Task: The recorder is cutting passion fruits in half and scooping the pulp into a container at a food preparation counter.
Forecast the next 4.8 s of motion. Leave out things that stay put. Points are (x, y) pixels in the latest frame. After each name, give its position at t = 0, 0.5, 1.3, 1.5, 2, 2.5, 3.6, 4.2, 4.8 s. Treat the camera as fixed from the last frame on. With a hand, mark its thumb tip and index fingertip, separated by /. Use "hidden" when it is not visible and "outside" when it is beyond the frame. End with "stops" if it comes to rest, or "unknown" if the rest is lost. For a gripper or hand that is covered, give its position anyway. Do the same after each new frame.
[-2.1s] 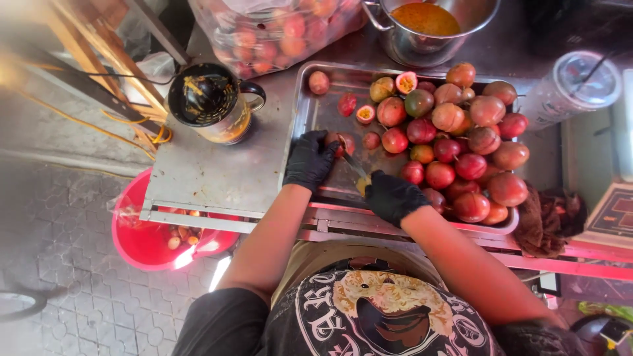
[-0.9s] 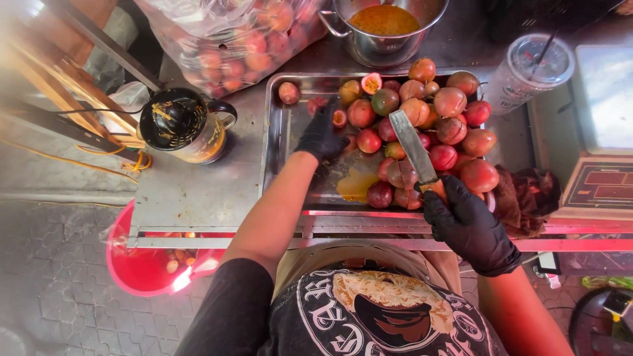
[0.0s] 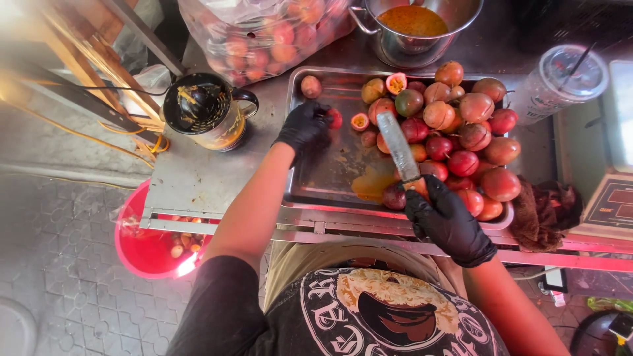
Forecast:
wooden-handled knife: (401, 153) (474, 143) (378, 149) (362, 143) (383, 142) (377, 139) (358, 150) (345, 139) (346, 153)
small red passion fruit piece: (332, 119) (393, 160) hidden hidden hidden hidden hidden hidden hidden
small dusky pink passion fruit: (311, 87) (311, 87) (305, 97) (307, 102) (333, 111) (337, 140) (340, 145) stops
left hand: (330, 120)/(327, 113) (384, 152)/(390, 147) (306, 99)/(303, 89) (309, 123)/(312, 107) (331, 125)/(330, 96) (342, 150)/(330, 121) (343, 152)/(339, 135) (341, 148)/(335, 137) (341, 146)/(336, 143)
right hand: (411, 200)/(406, 195) (470, 193)/(462, 185) (390, 195)/(383, 191) (375, 185)/(369, 181) (393, 186)/(386, 179) (385, 177)/(382, 177) (370, 175)/(373, 166) (353, 161)/(356, 162) (348, 165)/(356, 162)

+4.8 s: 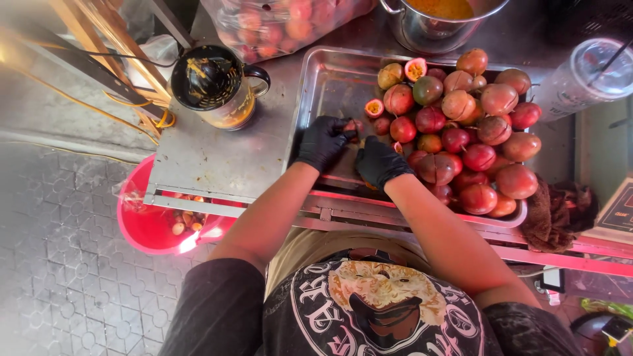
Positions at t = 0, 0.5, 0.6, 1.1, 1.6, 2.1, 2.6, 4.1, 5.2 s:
wooden-handled knife: (360, 138) (386, 171) (408, 171) (466, 159) (438, 129) (443, 122) (440, 112) (371, 136) (364, 146)
small dusky pink passion fruit: (352, 130) (344, 127) (348, 133) (410, 145) stops
left hand: (356, 131)/(350, 128) (346, 131)/(341, 104) (365, 147)/(355, 102) (424, 154)/(425, 123) outside outside outside (357, 138)/(347, 115) (354, 138)/(347, 125)
right hand: (361, 151)/(369, 148) (402, 198)/(406, 198) (423, 204)/(425, 202) (473, 207)/(471, 203) (446, 173)/(432, 170) (448, 162)/(442, 161) (448, 155)/(439, 147) (380, 162)/(384, 154) (364, 163)/(370, 162)

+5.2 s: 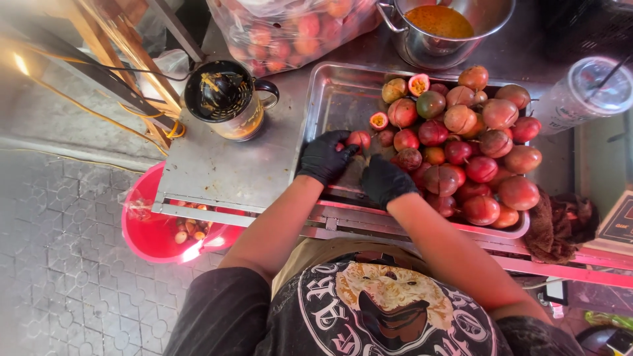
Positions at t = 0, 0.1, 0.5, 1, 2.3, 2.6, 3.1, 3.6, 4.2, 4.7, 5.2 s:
wooden-handled knife: (366, 156) (365, 159) (373, 170) (470, 193) (363, 156) (358, 150) (375, 182) (514, 180) (420, 165) (418, 152) (416, 142)
red passion fruit: (358, 140) (357, 142) (358, 142) (399, 128) (423, 151) stops
bright red passion fruit: hidden hidden hidden hidden (348, 149) (351, 147) (351, 145) (436, 145) (451, 154) stops
left hand: (356, 149)/(349, 135) (356, 148)/(348, 136) (356, 146)/(349, 129) (398, 143)/(405, 104) (353, 157)/(345, 142) (352, 155)/(345, 140) (353, 150)/(343, 131) (439, 158)/(457, 131) outside outside outside
right hand: (365, 172)/(371, 171) (369, 182)/(373, 178) (386, 195)/(390, 195) (480, 241)/(476, 238) (372, 183)/(377, 177) (360, 164)/(367, 159) (390, 207)/(393, 204) (514, 236)/(504, 231) (431, 211)/(424, 208) unknown

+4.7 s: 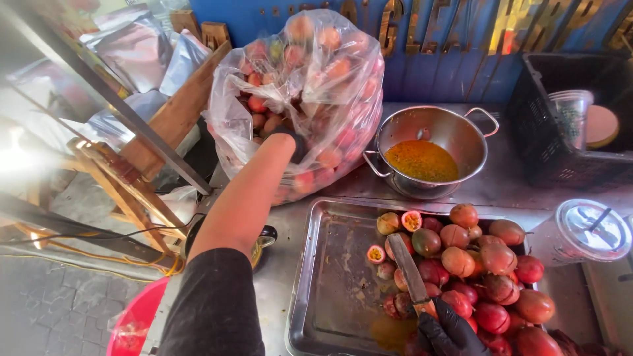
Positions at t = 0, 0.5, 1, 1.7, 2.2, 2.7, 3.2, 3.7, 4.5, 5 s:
wooden-handled knife: (421, 293) (419, 275) (417, 296) (367, 296) (353, 281) (356, 299) (374, 328) (457, 352) (397, 303) (376, 305)
large pale brown passion fruit: hidden hidden (276, 136) (343, 281) (337, 282) (344, 284) (349, 286) (380, 274) (473, 296) (473, 296)
orange passion fruit: hidden hidden (281, 172) hidden hidden hidden hidden hidden (337, 270) (352, 275)
left hand: (299, 115)/(295, 109) (290, 123)/(283, 115) (275, 156)/(255, 125) (345, 293)/(336, 270) (344, 293)/(333, 274) (344, 295)/(334, 276) (342, 297)/(340, 260) (390, 296)/(397, 259) (358, 310)/(345, 277) (351, 306)/(342, 285)

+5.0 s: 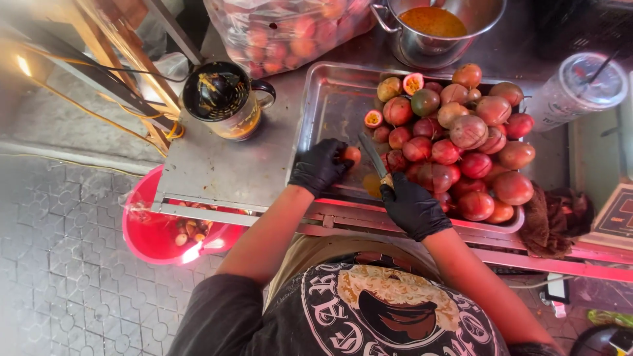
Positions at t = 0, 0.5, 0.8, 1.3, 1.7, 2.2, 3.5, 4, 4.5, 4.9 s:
wooden-handled knife: (375, 159) (364, 160) (359, 155) (361, 168) (372, 186) (418, 184) (420, 140) (421, 137) (422, 134) (422, 131)
orange passion fruit: (350, 155) (349, 156) (350, 155) (356, 164) (360, 164) (370, 186) (463, 175) stops
left hand: (351, 163)/(344, 146) (350, 163)/(342, 147) (349, 162)/(343, 146) (352, 169)/(346, 161) (354, 170)/(348, 157) (378, 200)/(375, 163) outside outside outside outside
right hand: (384, 187)/(390, 180) (375, 189)/(381, 185) (366, 178)/(371, 175) (368, 186)/(372, 184) (385, 211)/(392, 212) (434, 226)/(441, 221) (423, 187)/(416, 186) unknown

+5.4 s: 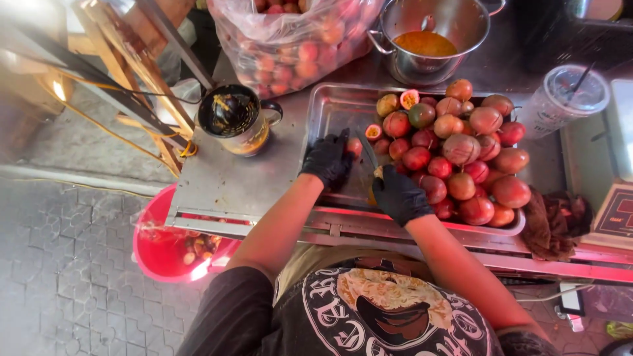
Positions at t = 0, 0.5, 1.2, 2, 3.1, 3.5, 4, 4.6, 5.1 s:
wooden-handled knife: (370, 155) (364, 150) (359, 157) (422, 192) (437, 189) (395, 150) (365, 161) (350, 146) (358, 152)
pinkish-red passion fruit: (353, 147) (350, 146) (350, 147) (357, 128) (397, 97) (406, 98) stops
small orange-red passion fruit: hidden hidden hidden hidden hidden (360, 143) (346, 151) stops
left hand: (353, 153)/(345, 129) (353, 150)/(345, 134) (347, 151)/(342, 139) (360, 138)/(359, 114) (390, 110)/(390, 71) (360, 153)/(364, 131) (352, 160)/(345, 143) stops
right hand: (377, 179)/(381, 174) (374, 174)/(379, 169) (359, 180)/(368, 170) (438, 233)/(443, 226) (455, 235)/(461, 216) (403, 192)/(404, 194) (375, 183)/(382, 182) (357, 161)/(365, 162) (364, 167)/(371, 166)

